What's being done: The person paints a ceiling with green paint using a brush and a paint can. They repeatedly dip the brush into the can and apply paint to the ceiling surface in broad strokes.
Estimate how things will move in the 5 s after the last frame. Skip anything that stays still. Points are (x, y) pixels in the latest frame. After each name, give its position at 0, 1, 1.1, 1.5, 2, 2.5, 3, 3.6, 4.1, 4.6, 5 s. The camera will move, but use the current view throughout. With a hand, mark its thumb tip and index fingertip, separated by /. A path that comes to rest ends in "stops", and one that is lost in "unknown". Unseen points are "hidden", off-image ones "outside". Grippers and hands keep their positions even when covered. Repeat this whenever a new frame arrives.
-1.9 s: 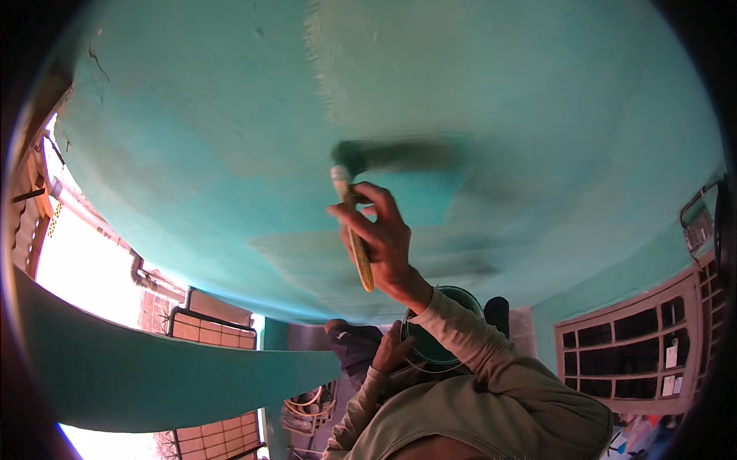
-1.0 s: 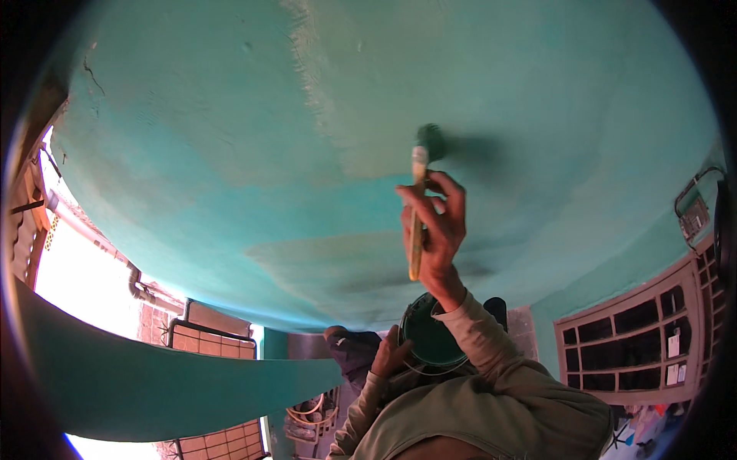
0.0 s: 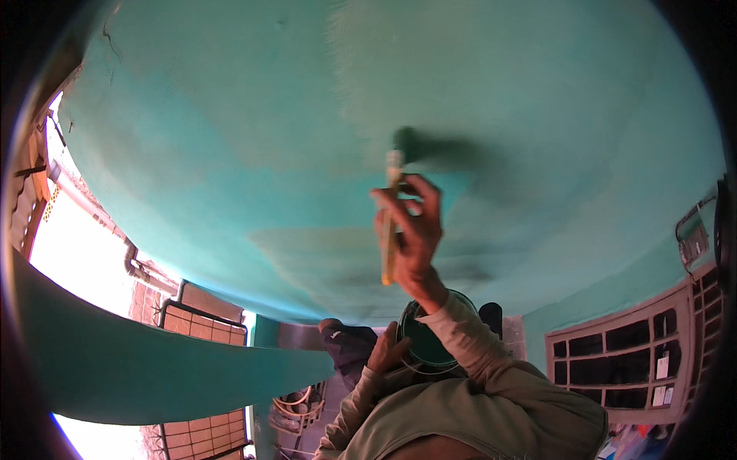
wooden-handled paintbrush: (391, 198) (402, 219) (391, 220) (459, 296) (428, 332) (433, 338) (476, 313) (391, 254) (445, 247) (448, 249) (373, 248)
right hand: (386, 213)/(378, 195) (398, 232)/(393, 217) (384, 233)/(382, 219) (453, 302)/(447, 294) (429, 337)/(424, 330) (436, 343)/(430, 339) (484, 311)/(477, 303) (394, 262)/(382, 251) (444, 260)/(439, 243) (439, 267)/(436, 251) (373, 267)/(362, 253)

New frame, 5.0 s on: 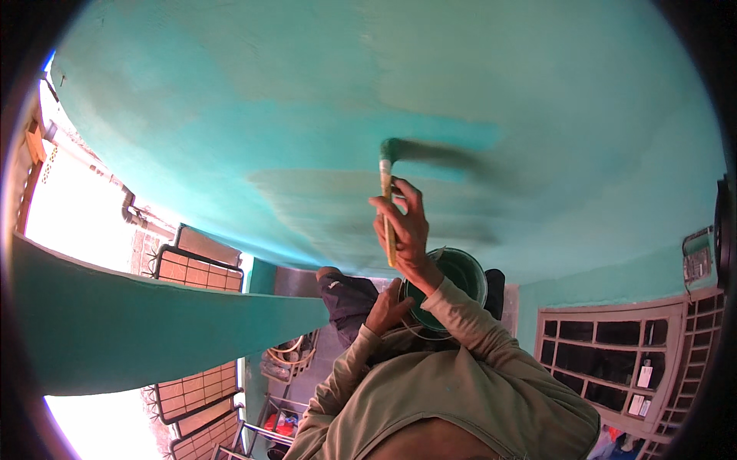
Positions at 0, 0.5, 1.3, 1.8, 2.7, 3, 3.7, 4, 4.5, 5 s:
wooden-handled paintbrush: (387, 195) (446, 200) (401, 179) (440, 180) (416, 168) (381, 169) (523, 193) (403, 169) (482, 189) (443, 228)
right hand: (384, 216)/(374, 199) (440, 214)/(437, 201) (392, 198)/(387, 181) (434, 195)/(429, 182) (409, 182)/(403, 164) (375, 188)/(369, 172) (514, 205)/(515, 186) (397, 184)/(391, 165) (478, 200)/(478, 188) (440, 240)/(435, 225)

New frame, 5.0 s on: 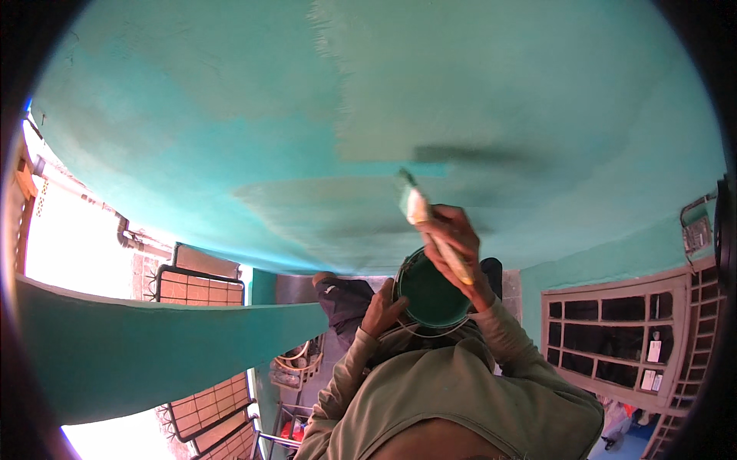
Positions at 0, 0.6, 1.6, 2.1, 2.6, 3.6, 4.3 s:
wooden-handled paintbrush: (427, 224) (433, 205) (472, 212) (399, 205) (452, 208) (342, 205) (386, 211)
right hand: (426, 236)/(418, 222) (435, 215)/(425, 203) (469, 227)/(463, 214) (397, 220)/(390, 211) (452, 221)/(447, 214) (345, 223)/(335, 216) (384, 227)/(375, 217)

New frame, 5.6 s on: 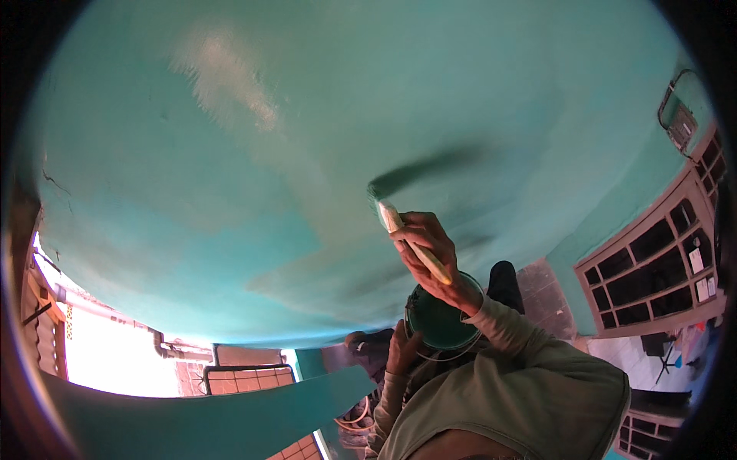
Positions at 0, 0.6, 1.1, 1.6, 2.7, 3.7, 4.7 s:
wooden-handled paintbrush: (402, 231) (509, 161) (399, 159) (550, 82) outside (443, 300) (451, 297)
right hand: (398, 245)/(395, 235) (502, 165)/(506, 146) (388, 162)/(391, 140) (540, 80)/(546, 70) outside (439, 309)/(444, 305) (447, 306)/(447, 301)

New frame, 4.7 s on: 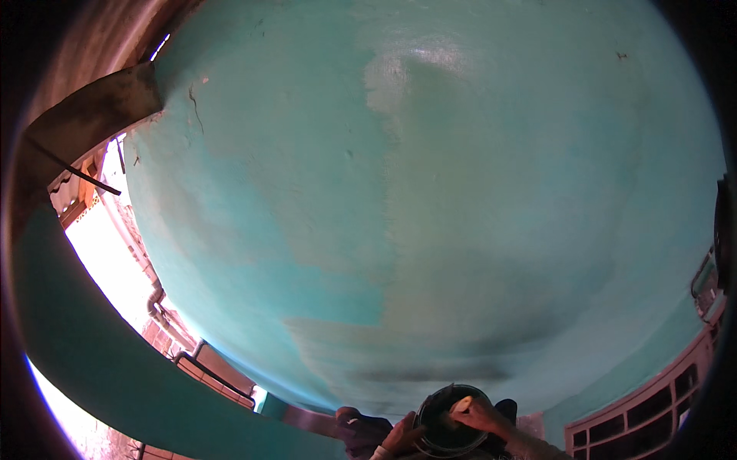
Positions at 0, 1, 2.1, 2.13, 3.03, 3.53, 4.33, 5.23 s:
wooden-handled paintbrush: (459, 409) (485, 106) outside outside outside outside outside outside
small green paint bucket: (453, 421) (456, 397) (459, 395) (459, 395) (460, 399) (458, 400) (454, 404) (461, 405)
left hand: (424, 428)/(422, 418) (432, 419)/(429, 401) (435, 423)/(435, 408) (435, 424)/(436, 409) (440, 430)/(435, 410) (431, 428)/(434, 412) (431, 423)/(428, 410) (434, 430)/(436, 416)
right hand: (453, 415)/(454, 411) (488, 117)/(480, 84) outside outside outside outside outside outside

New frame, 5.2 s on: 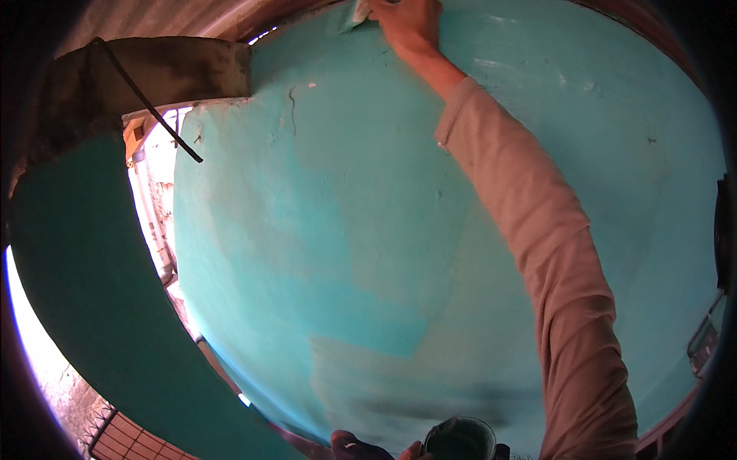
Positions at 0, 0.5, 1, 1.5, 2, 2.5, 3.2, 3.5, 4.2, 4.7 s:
wooden-handled paintbrush: (362, 11) (350, 9) (432, 11) (419, 12) (355, 18) (448, 28) (396, 29) (503, 26) (501, 32) (382, 35)
right hand: outside/(380, 5) outside/(368, 7) outside outside (337, 1)/(346, 1) outside (401, 15)/(409, 10) (506, 16)/(509, 12) (515, 9)/(517, 10) (395, 16)/(397, 15)

